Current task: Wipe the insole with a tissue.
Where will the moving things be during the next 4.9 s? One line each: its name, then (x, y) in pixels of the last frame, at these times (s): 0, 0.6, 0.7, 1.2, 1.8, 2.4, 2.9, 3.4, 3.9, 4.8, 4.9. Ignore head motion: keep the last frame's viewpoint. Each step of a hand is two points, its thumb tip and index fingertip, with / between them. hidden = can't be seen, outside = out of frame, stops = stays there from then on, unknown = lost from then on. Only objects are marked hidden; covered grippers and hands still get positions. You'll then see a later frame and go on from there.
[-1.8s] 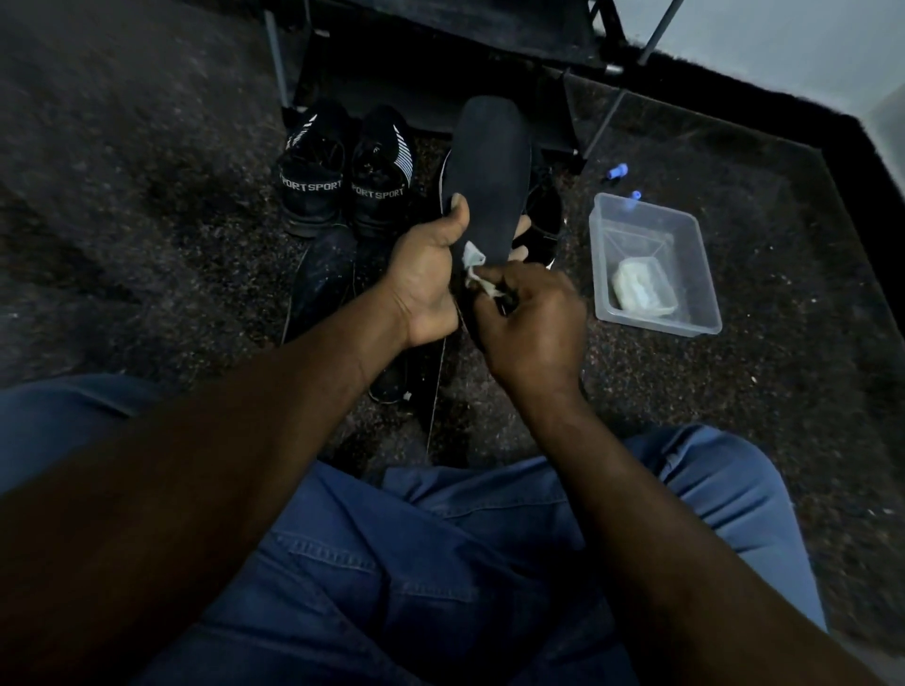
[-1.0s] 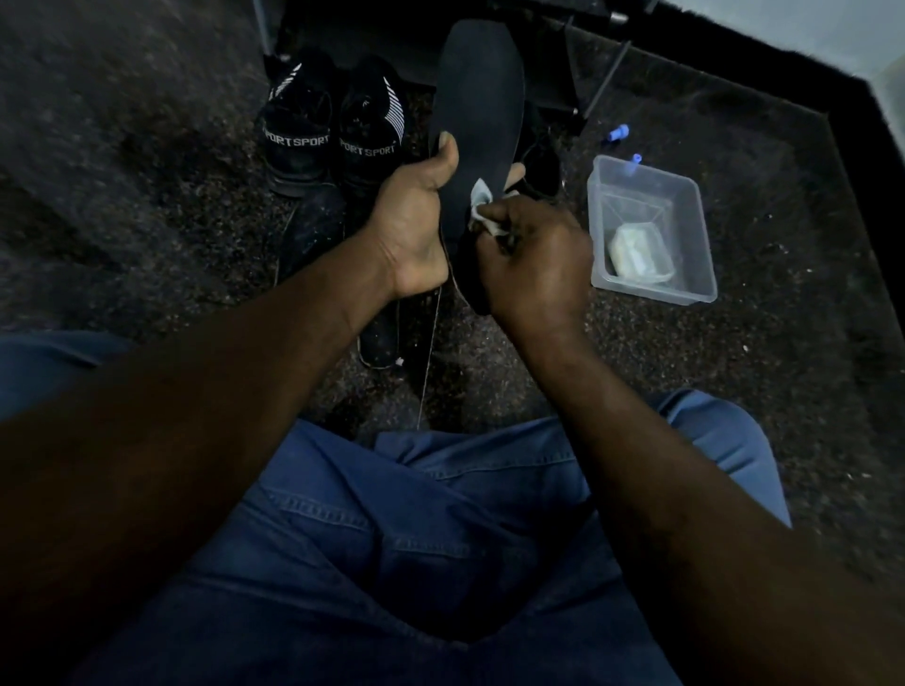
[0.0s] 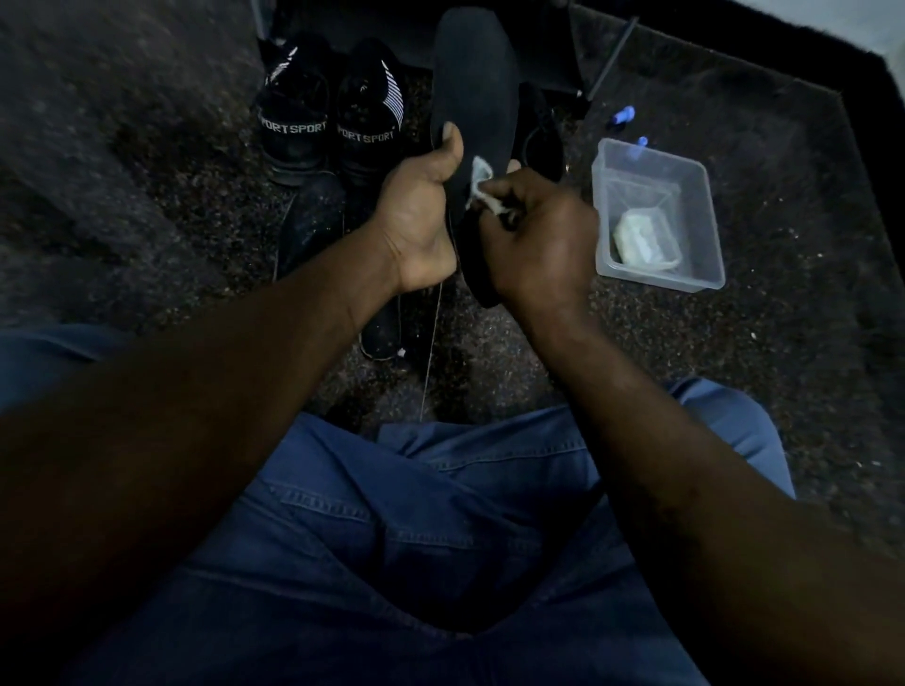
plain black insole: (474, 134) (474, 147) (481, 159) (476, 162) (481, 157) (480, 164) (482, 164) (478, 178) (474, 188) (475, 195) (480, 196)
crumpled white tissue: (482, 185) (492, 190) (531, 186) (512, 263) (520, 229) (529, 210) (507, 218) (489, 225) (458, 253) (495, 233) (517, 210)
left hand: (452, 131)/(503, 168) (459, 135)/(505, 174) (460, 129)/(511, 164) (449, 129)/(499, 155) (466, 149)/(505, 159) (467, 134)/(509, 163) (450, 126)/(513, 171) (446, 130)/(510, 171) (441, 137)/(502, 180) (443, 136)/(506, 169) (452, 141)/(510, 176)
right hand: (481, 202)/(477, 182) (497, 208)/(494, 190) (535, 194)/(534, 185) (516, 267)/(522, 262) (522, 238)/(528, 237) (546, 198)/(563, 223) (491, 205)/(492, 210) (490, 227)/(492, 215) (463, 253)/(462, 249) (502, 235)/(503, 235) (525, 209)/(527, 210)

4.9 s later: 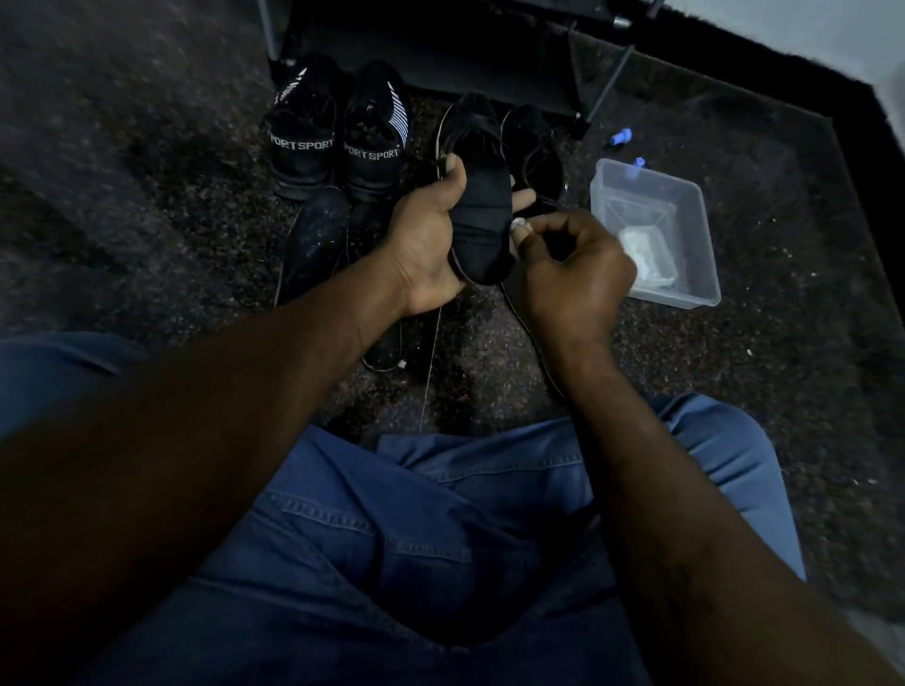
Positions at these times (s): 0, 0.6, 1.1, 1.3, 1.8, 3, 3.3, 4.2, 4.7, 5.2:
plain black insole: (482, 212) (481, 198) (480, 183) (483, 193) (491, 195) (492, 199) (486, 207) (476, 218) (465, 285) (457, 312)
crumpled white tissue: (518, 226) (450, 263) (448, 254) (503, 238) (463, 261) (466, 256) (521, 253) (467, 302) (515, 342) (497, 343)
left hand: (455, 160)/(512, 194) (454, 166)/(510, 193) (451, 168)/(501, 189) (454, 163)/(508, 188) (458, 175)/(507, 200) (463, 174)/(523, 207) (458, 171)/(509, 191) (448, 180)/(499, 206) (451, 314)/(471, 284) (467, 327)/(467, 323)
right hand: (526, 226)/(528, 226) (458, 257)/(454, 252) (453, 255)/(449, 245) (509, 235)/(505, 232) (473, 261)/(467, 253) (477, 262)/(470, 251) (534, 258)/(529, 250) (479, 306)/(472, 300) (516, 332)/(515, 325) (499, 331)/(497, 329)

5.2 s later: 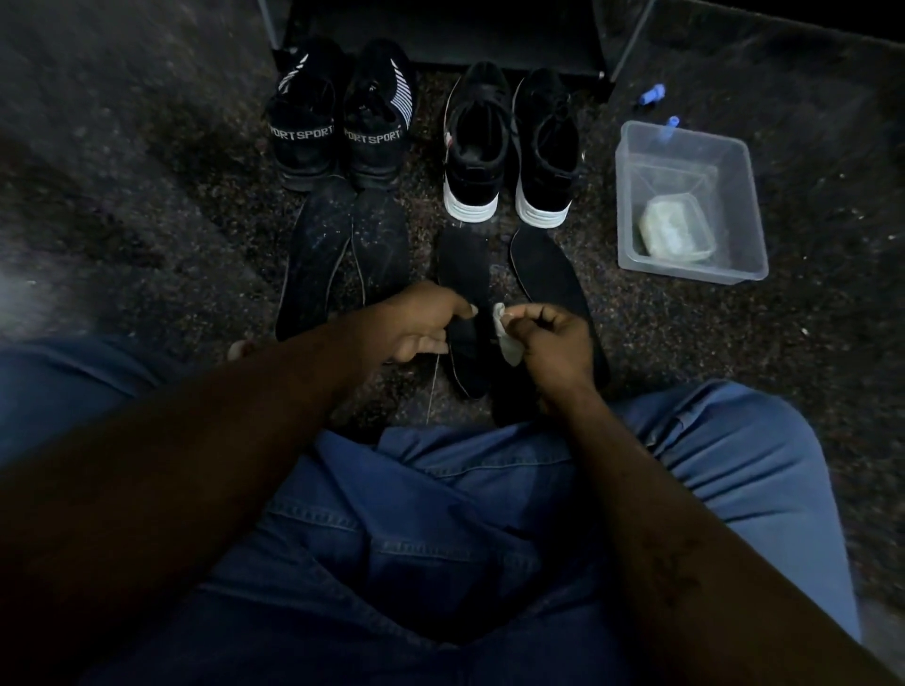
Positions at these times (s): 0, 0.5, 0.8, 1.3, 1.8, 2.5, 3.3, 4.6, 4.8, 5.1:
speckled black insole: (382, 255) (382, 255) (382, 255) (397, 265) (446, 233) (324, 172) (369, 210) (366, 247) (364, 253) (387, 241)
crumpled white tissue: (505, 332) (480, 334) (476, 334) (471, 337) hidden hidden (448, 138) (422, 142) (413, 149) (448, 128)
left hand: (474, 316)/(475, 312) (432, 289)/(422, 304) (388, 284)/(348, 240) (411, 278)/(379, 274) (454, 265)/(450, 266) (339, 43)/(443, 81) (409, 86)/(481, 125) (418, 104)/(476, 146) (424, 111)/(482, 138) (424, 104)/(488, 137)
right hand: (508, 319)/(505, 318) (480, 318)/(479, 320) (477, 317)/(476, 314) (471, 320)/(466, 315) (472, 306)/(472, 310) (450, 311)/(445, 321) (452, 145)/(464, 97) (433, 152)/(449, 119) (427, 157)/(428, 138) (462, 126)/(459, 116)

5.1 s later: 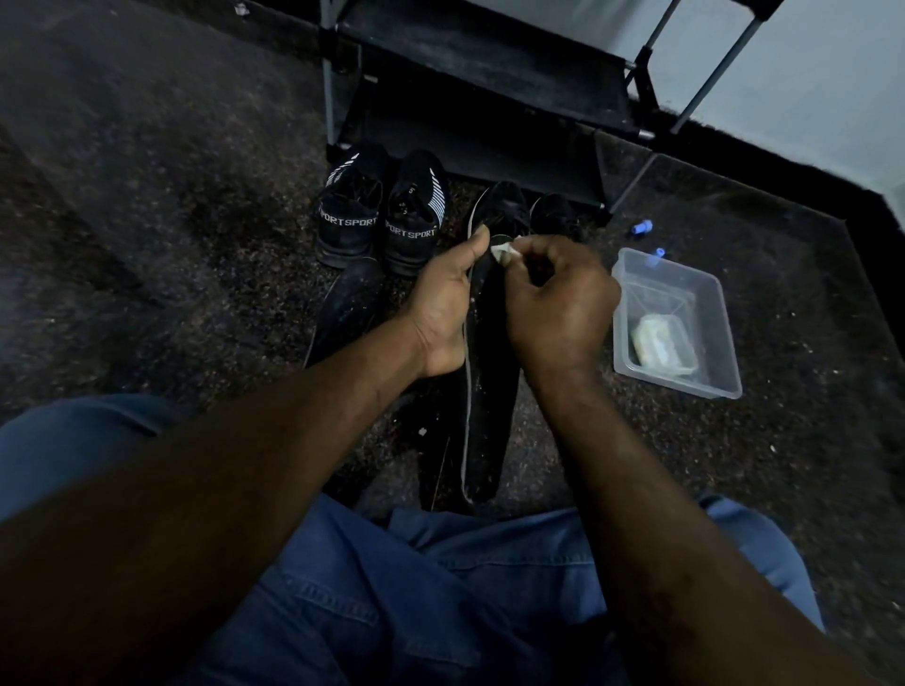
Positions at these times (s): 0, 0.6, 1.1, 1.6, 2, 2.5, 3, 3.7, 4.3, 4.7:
crumpled white tissue: (503, 253) (496, 261) (511, 260) (519, 259) (503, 256) (569, 280) (519, 262) (514, 276) (508, 279) (507, 301)
left hand: (486, 232)/(531, 262) (487, 233)/(530, 251) (500, 241)/(534, 274) (497, 243)/(541, 278) (494, 241)/(536, 269) (471, 216)/(537, 266) (482, 216)/(545, 278) (507, 242)/(554, 297) (500, 241)/(550, 296) (497, 238)/(544, 298)
right hand: (517, 255)/(515, 246) (502, 260)/(501, 248) (520, 261)/(519, 251) (526, 255)/(527, 247) (507, 260)/(506, 249) (597, 275)/(595, 268) (534, 263)/(530, 248) (534, 286)/(531, 272) (528, 289)/(526, 278) (525, 305)/(521, 294)

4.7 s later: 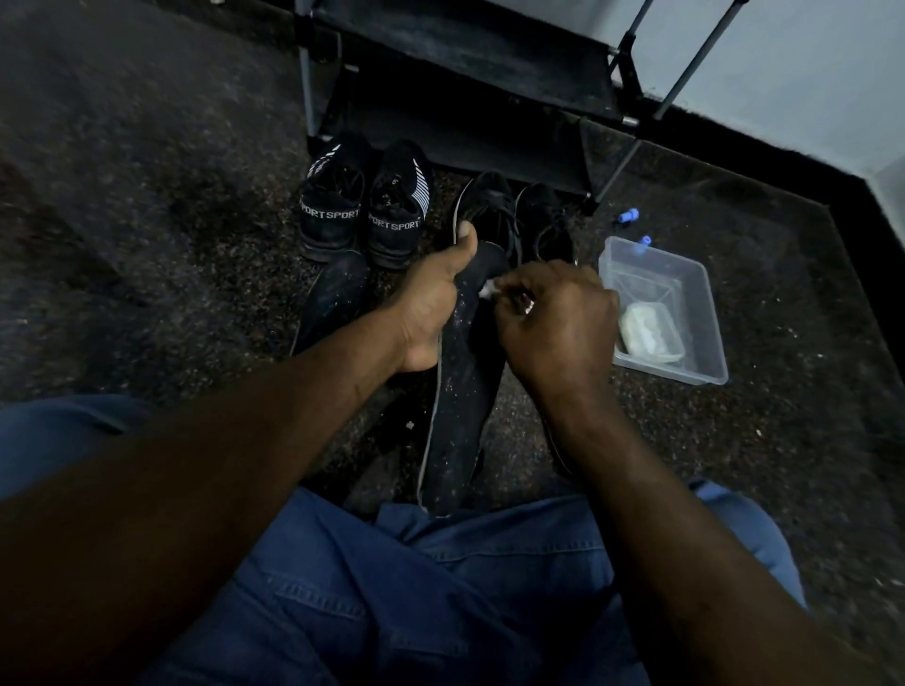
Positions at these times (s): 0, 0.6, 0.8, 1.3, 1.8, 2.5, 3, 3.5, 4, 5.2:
speckled black insole: (467, 371) (467, 347) (466, 344) (468, 358) (458, 373) (453, 386) (457, 368) (459, 361) (448, 358) (450, 357)
crumpled white tissue: (489, 290) (529, 294) (524, 281) (467, 253) (435, 308) (426, 305) (438, 257) (447, 252) (430, 308) (449, 233)
left hand: (478, 227)/(527, 286) (448, 206)/(514, 267) (436, 200)/(519, 262) (433, 195)/(504, 252) (413, 195)/(498, 238) (406, 189)/(492, 236) (411, 189)/(497, 242) (422, 193)/(503, 245) (407, 178)/(497, 229) (434, 192)/(485, 232)
right hand: (508, 294)/(503, 283) (536, 277)/(542, 286) (542, 270)/(545, 259) (487, 250)/(474, 229) (447, 304)/(437, 288) (436, 310)/(429, 303) (448, 274)/(437, 262) (456, 250)/(451, 242) (450, 319)/(440, 314) (456, 254)/(449, 251)

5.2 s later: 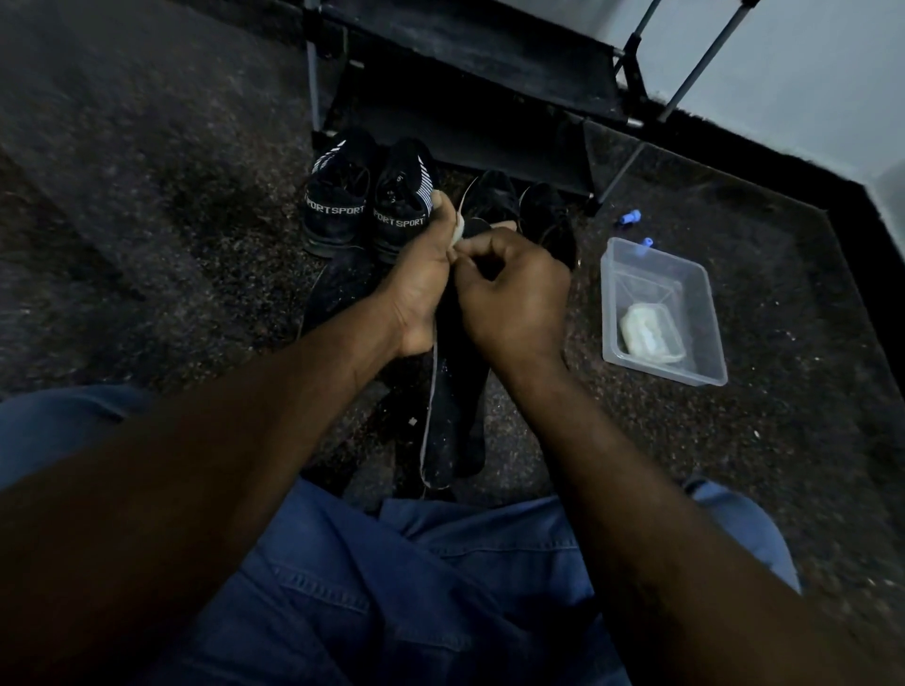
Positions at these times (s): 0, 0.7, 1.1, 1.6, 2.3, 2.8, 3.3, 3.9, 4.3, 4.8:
speckled black insole: (454, 354) (457, 357) (455, 349) (462, 343) (465, 338) (462, 344) (456, 343) (462, 340) (465, 350) (476, 330)
crumpled white tissue: (457, 231) (479, 217) (465, 287) (478, 267) (487, 244) (483, 250) (464, 256) (468, 277) (476, 254) (518, 292)
left hand: (443, 189)/(491, 231) (449, 186)/(513, 233) (469, 199)/(503, 245) (458, 193)/(512, 252) (458, 192)/(516, 253) (455, 195)/(505, 256) (450, 189)/(510, 249) (449, 191)/(506, 248) (463, 202)/(514, 260) (442, 190)/(508, 240)
right hand: (463, 251)/(457, 249) (493, 235)/(491, 229) (496, 306)/(483, 293) (496, 286)/(490, 278) (505, 269)/(493, 261) (494, 281)/(483, 272) (475, 283)/(466, 274) (488, 302)/(478, 295) (503, 281)/(487, 272) (514, 320)/(519, 307)

